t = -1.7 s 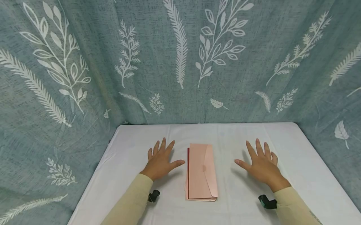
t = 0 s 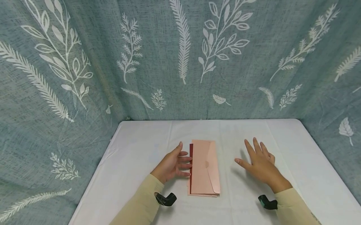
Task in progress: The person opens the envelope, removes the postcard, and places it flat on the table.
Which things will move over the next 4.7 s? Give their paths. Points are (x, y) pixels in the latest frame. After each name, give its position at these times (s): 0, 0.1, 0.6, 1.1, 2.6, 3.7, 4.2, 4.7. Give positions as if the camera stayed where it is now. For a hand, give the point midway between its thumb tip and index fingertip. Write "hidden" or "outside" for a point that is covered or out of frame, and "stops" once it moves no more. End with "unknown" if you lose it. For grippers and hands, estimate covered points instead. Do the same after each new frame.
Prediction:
pink envelope: (205, 166) (206, 167) (213, 170) (215, 170) (224, 179) stops
left hand: (179, 147) (179, 147) (187, 153) (197, 161) (205, 170) unknown
right hand: (231, 148) (231, 149) (232, 150) (232, 152) (227, 163) (218, 171) stops

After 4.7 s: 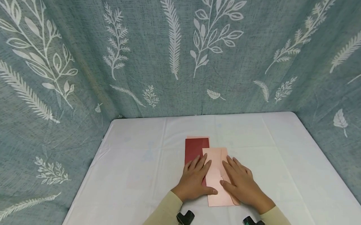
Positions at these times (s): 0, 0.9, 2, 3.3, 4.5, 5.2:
right hand: (213, 169) (214, 167) (224, 163) (228, 166) stops

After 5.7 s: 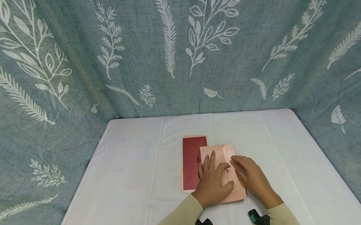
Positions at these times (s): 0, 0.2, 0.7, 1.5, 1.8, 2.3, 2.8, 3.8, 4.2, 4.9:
green postcard with white text: hidden hidden hidden hidden hidden (227, 166) (228, 167) (232, 166) (232, 166) (236, 165)
right hand: (225, 161) (223, 161) (217, 163) (216, 164) (216, 165) (217, 164) (219, 163) (227, 161) (228, 161) (234, 160)

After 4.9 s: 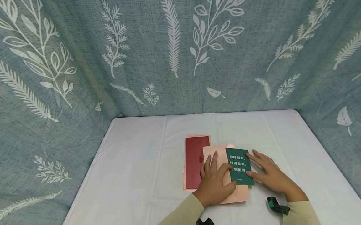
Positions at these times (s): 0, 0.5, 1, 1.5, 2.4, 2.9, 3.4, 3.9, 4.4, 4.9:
green postcard with white text: (239, 166) (240, 166) (240, 165) (240, 165) (241, 165) (246, 163) (255, 160) (264, 159) (270, 160) (271, 161)
right hand: (237, 161) (239, 160) (246, 151) (245, 152) (241, 156) (246, 154) (255, 151) (264, 151) (269, 151) (275, 152)

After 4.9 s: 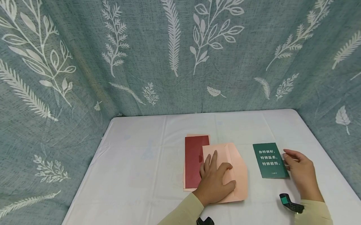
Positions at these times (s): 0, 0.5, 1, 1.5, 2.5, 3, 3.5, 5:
right hand: (274, 151) (246, 151) (225, 163) stops

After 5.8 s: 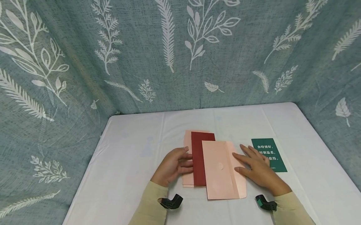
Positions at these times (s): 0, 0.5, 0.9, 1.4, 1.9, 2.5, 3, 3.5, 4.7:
dark red envelope: (200, 158) (201, 157) (200, 157) (190, 151) (183, 146) (197, 150) (210, 158) (217, 166) (217, 169)
left hand: (182, 148) (189, 153) (185, 153) (172, 148) (164, 145) (176, 150) (188, 156) (196, 162) (206, 162)

